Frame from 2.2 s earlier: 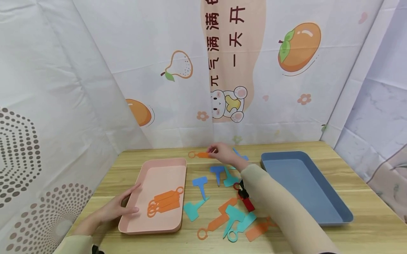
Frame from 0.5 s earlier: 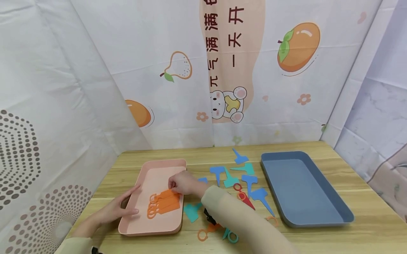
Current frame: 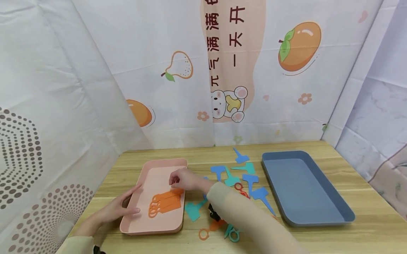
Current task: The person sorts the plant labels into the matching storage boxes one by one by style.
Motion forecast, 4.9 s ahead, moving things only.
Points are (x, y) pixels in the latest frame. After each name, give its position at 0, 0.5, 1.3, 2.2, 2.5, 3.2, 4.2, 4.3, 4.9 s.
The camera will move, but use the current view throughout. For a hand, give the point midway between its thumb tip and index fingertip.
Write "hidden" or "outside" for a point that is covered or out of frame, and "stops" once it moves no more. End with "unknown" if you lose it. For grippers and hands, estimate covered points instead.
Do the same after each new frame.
blue T-shaped plant label: (205, 179) (205, 179) (200, 184) (202, 183) (204, 183) (214, 164) (253, 163) (256, 163) (278, 161)
left hand: (137, 199) (136, 199) (136, 199) (136, 199) (136, 199) (137, 199) (136, 182) (139, 178) (198, 169)
right hand: (169, 188) (188, 168) (198, 187) (200, 185) (201, 182) (211, 160) (249, 160) (252, 159) (274, 157)

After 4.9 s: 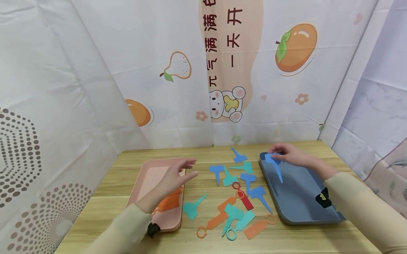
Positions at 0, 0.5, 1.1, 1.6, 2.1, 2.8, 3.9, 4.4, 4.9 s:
blue T-shaped plant label: (274, 160) (285, 163) (289, 171) (288, 176) stops
left hand: (196, 168) (245, 171) (280, 184) (280, 192) (278, 193) (279, 193) (278, 193) (272, 188) (229, 171)
right hand: (271, 157) (281, 159) (287, 168) (286, 172) (282, 173) (281, 170) (321, 184) (321, 188) (329, 190)

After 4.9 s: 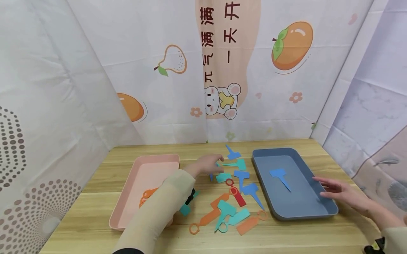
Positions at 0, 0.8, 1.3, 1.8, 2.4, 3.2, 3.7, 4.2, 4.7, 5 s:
blue T-shaped plant label: (212, 176) (211, 166) (212, 169) (213, 169) (212, 167) (218, 161) (243, 156) (274, 170) (289, 190) (285, 196)
left hand: (223, 168) (210, 169) (212, 171) (213, 170) (212, 169) (216, 161) (242, 157) (271, 169) (287, 186) (284, 193)

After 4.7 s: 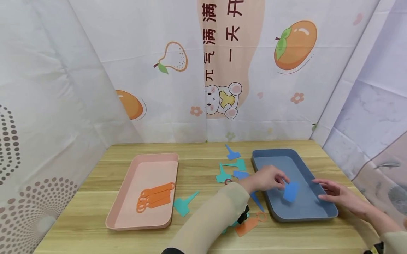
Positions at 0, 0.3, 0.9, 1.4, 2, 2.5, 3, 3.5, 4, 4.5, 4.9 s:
blue T-shaped plant label: (289, 191) (285, 197) (282, 202) stops
teal T-shaped plant label: (223, 176) (223, 176) (223, 176) (223, 176) (222, 177) (220, 174) (220, 173) (219, 173) (225, 160) (255, 160) (282, 175)
left hand: (288, 188) (284, 195) (275, 181) (237, 165) (228, 173) (219, 171) (219, 177) (217, 174) (224, 165) (254, 162) (280, 172)

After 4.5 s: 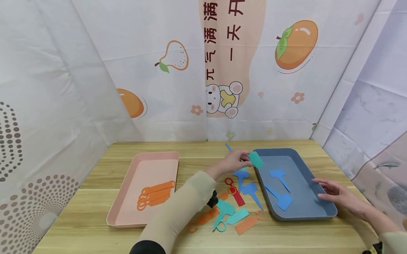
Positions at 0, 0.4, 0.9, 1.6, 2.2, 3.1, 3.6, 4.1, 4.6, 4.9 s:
teal T-shaped plant label: (255, 159) (281, 174) (287, 192) (282, 195) stops
left hand: (254, 162) (280, 171) (285, 189) (277, 181) (241, 165) (239, 175) (238, 177) (235, 177) (235, 177) (232, 176)

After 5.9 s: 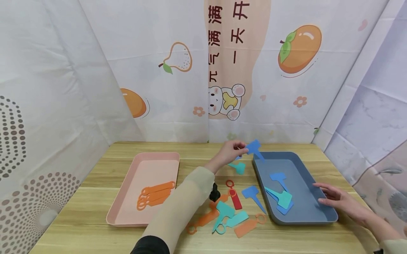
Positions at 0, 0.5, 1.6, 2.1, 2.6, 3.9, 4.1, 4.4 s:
blue T-shaped plant label: (254, 148) (275, 166) (281, 194) stops
left hand: (249, 152) (269, 166) (276, 190) (262, 173) (243, 168) (242, 173) (241, 172) (243, 169)

